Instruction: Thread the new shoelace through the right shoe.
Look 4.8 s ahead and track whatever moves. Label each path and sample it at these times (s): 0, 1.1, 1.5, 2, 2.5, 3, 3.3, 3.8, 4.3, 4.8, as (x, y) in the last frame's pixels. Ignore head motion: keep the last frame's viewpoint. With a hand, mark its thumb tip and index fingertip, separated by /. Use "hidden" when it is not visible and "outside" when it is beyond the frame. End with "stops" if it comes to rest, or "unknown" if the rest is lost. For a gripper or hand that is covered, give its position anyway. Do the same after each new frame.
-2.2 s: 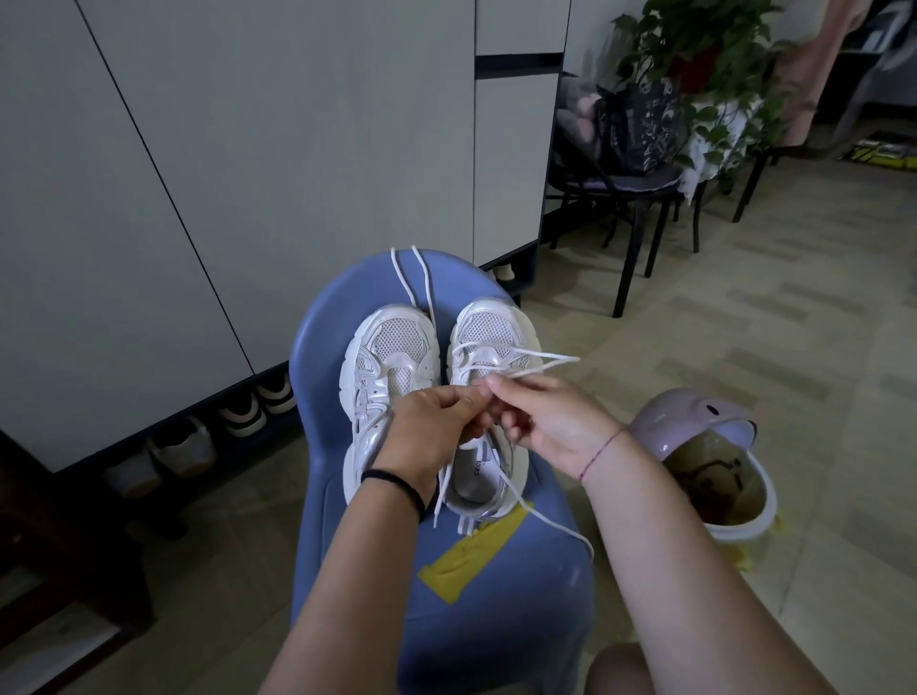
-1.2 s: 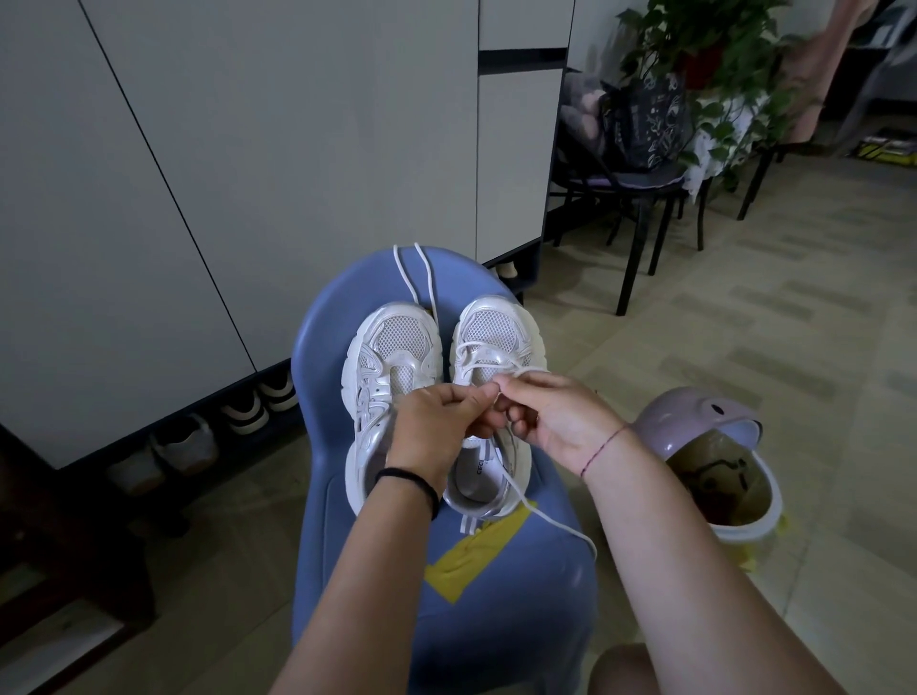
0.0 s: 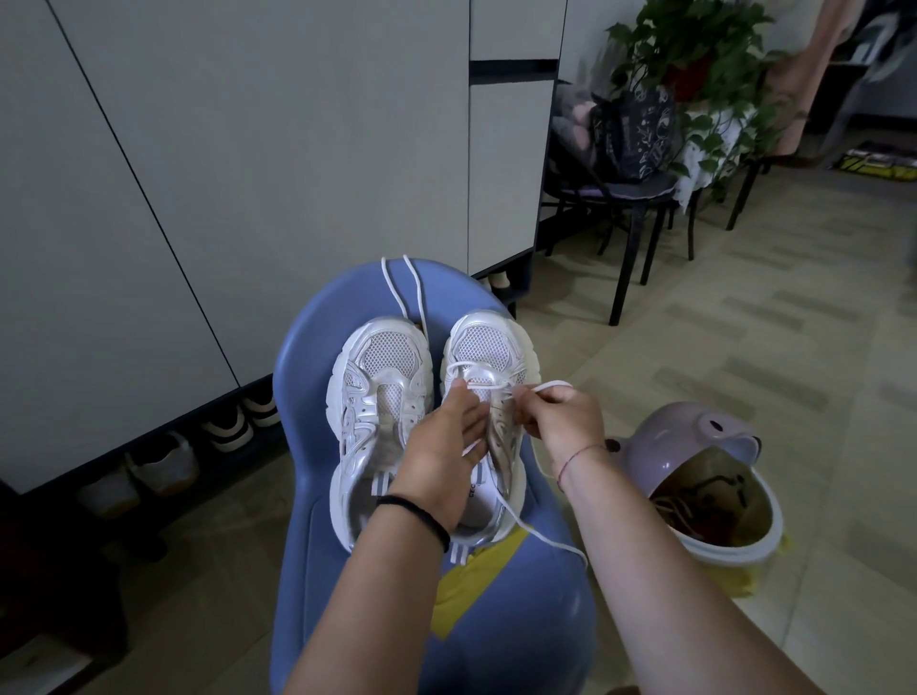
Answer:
white shoelace: (513, 388) (512, 391) (508, 398) (501, 402) (482, 392) (503, 394) (504, 392) (501, 392) (476, 392) (476, 396)
left hand: (461, 378)/(484, 394) (470, 391)/(502, 399) (488, 417)/(501, 405) (457, 401)/(476, 396) (455, 382)/(467, 376) (490, 405)/(501, 395) (495, 405)/(504, 395) (492, 400)/(495, 402) (433, 379)/(444, 382) (450, 373)/(442, 355)
right hand: (510, 388)/(517, 403) (514, 388)/(514, 401) (504, 392)/(515, 409) (496, 422)/(510, 401) (481, 407)/(510, 398) (518, 421)/(516, 402) (518, 418)/(517, 404) (513, 415)/(515, 398) (509, 413)/(514, 417) (505, 413)/(509, 416)

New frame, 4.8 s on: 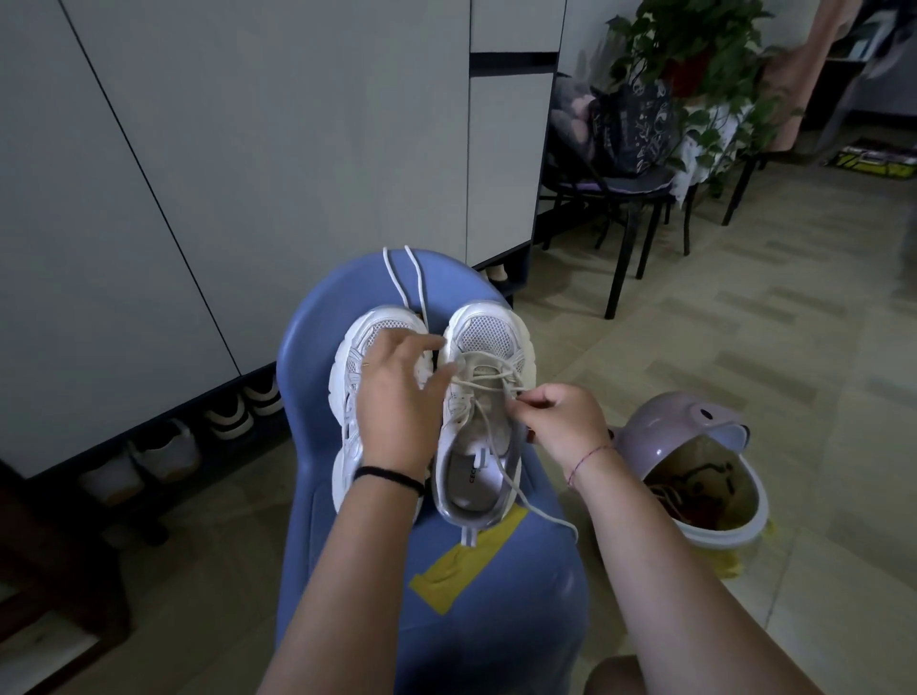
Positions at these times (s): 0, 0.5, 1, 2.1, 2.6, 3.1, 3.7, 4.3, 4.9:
white shoelace: (476, 383) (497, 382) (493, 382) (448, 385) (484, 385) (472, 378) (474, 392) stops
left hand: (451, 360)/(443, 343) (494, 399)/(499, 388) (488, 393)/(490, 394) (331, 359)/(336, 359) (489, 397)/(495, 389) (460, 370)/(464, 384) (453, 384)/(452, 398) (451, 397)/(453, 395) (448, 397)/(450, 401)
right hand: (503, 400)/(508, 401) (504, 405)/(510, 404) (502, 403)/(505, 406) (499, 398)/(501, 402) (499, 397)/(500, 403) (494, 397)/(498, 406) (487, 401)/(496, 373) (492, 384)/(493, 384) (501, 372)/(510, 377)

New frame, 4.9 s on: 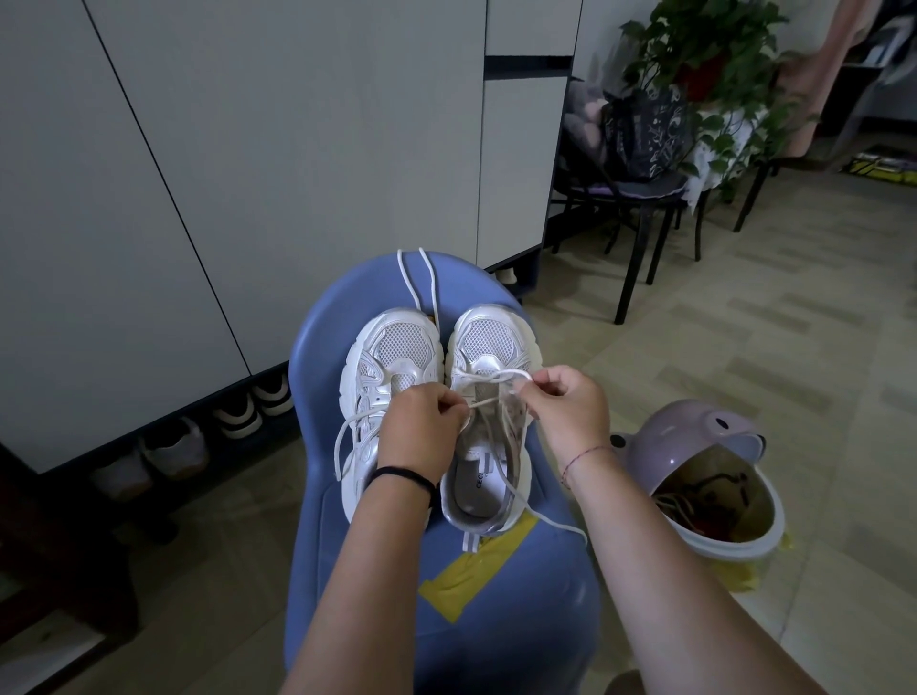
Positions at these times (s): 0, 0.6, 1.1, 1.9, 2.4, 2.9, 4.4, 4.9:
white shoelace: (489, 393) (475, 387) (490, 391) (478, 397) (478, 402) (477, 399) (519, 379) (488, 392)
left hand: (461, 401)/(463, 405) (402, 377)/(412, 386) (489, 394)/(474, 382) (452, 390)/(451, 401) (444, 405)/(438, 419) (470, 397)/(471, 417) (448, 375)/(470, 393) (484, 391)/(494, 417)
right hand: (515, 377)/(524, 382) (507, 408)/(520, 428) (496, 404)/(504, 387) (517, 406)/(520, 384) (500, 408)/(509, 389) (477, 404)/(462, 391) (566, 347)/(594, 354) (488, 385)/(491, 412)

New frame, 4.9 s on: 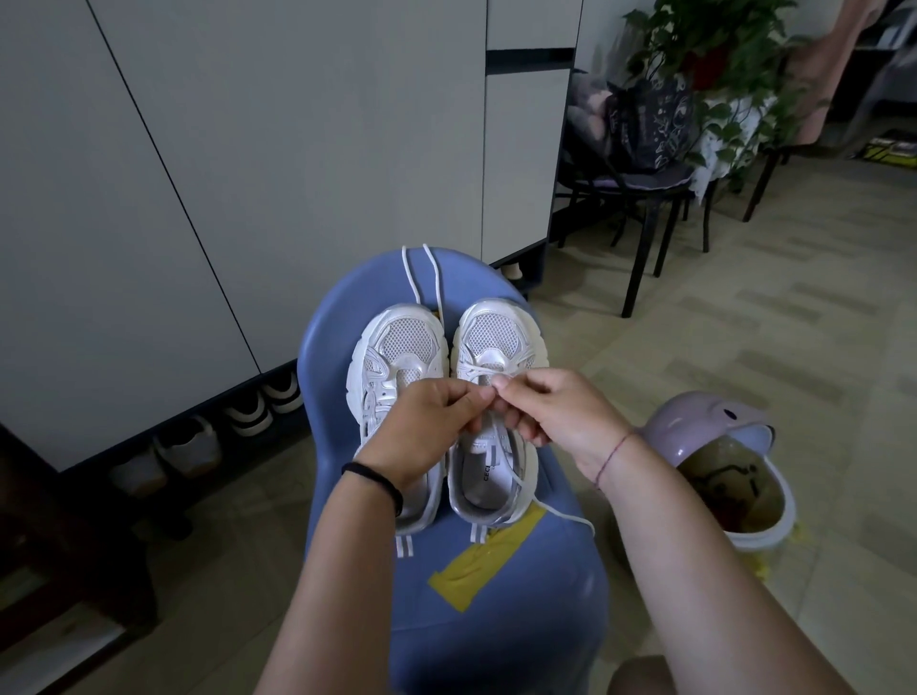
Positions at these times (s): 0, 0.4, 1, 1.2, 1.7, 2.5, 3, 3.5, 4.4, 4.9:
white shoelace: (493, 385) (508, 378) (491, 367) (488, 367) (488, 368) (505, 376) (511, 377) (514, 376) (522, 382) (518, 388)
left hand: (488, 385)/(499, 410) (469, 386)/(491, 405) (423, 357)/(439, 360) (432, 359)/(444, 363) (451, 365)/(461, 372) (487, 386)/(488, 393) (493, 390)/(491, 395) (493, 380)/(496, 393) (524, 405)/(502, 393) (500, 404)/(495, 431)
right hand: (492, 378)/(496, 405) (539, 348)/(543, 369) (462, 404)/(463, 420) (449, 401)/(450, 421) (479, 417)/(477, 403) (480, 418)/(489, 402) (495, 419)/(506, 403) (494, 424)/(501, 400) (501, 416)/(500, 421) (510, 408)/(504, 419)

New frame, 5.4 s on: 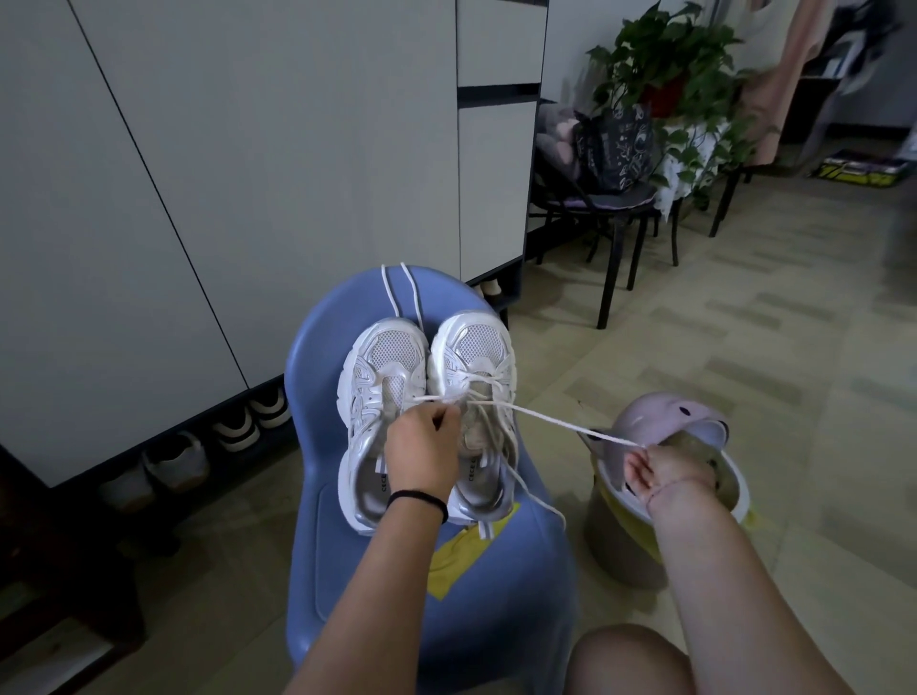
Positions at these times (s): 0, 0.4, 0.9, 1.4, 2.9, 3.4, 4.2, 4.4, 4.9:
white shoelace: (513, 408) (481, 397) (495, 396) (475, 397) (494, 391) (497, 433) (495, 440) (504, 412) (510, 381)
left hand: (456, 402)/(444, 443) (453, 402)/(448, 437) (451, 400)/(445, 440) (453, 401)/(451, 434) (454, 404)/(461, 420) (454, 405)/(461, 424) (458, 404)/(458, 411) (461, 403)/(451, 407) (530, 412)/(541, 419)
right hand: (644, 445)/(638, 445) (498, 396)/(488, 384) (562, 385)/(561, 389) (473, 409)/(473, 395) (531, 378)/(516, 387) (517, 412)/(514, 441) (507, 451)/(524, 474) (519, 406)/(517, 428) (540, 366)/(521, 359)

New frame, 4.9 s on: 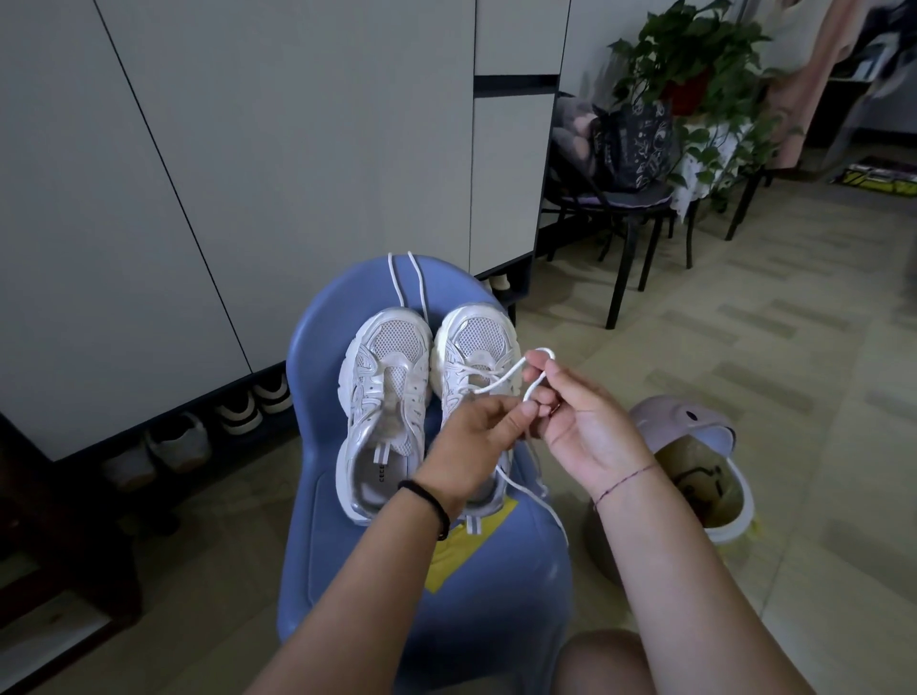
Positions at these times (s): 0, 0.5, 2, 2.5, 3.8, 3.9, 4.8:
white shoelace: (513, 377) (516, 385) (506, 400) (502, 388) (498, 386) (495, 389) (488, 391)
left hand: (531, 409)/(542, 417) (501, 401)/(508, 421) (503, 407)/(512, 429) (493, 397)/(519, 394) (478, 390)/(511, 390) (481, 392)/(508, 391) (496, 404)/(511, 400)
right hand: (544, 363)/(525, 355) (546, 367)/(533, 373) (506, 398)/(503, 409) (505, 379)/(506, 385) (496, 389)/(505, 397) (488, 397)/(503, 405) (498, 411)/(497, 399)

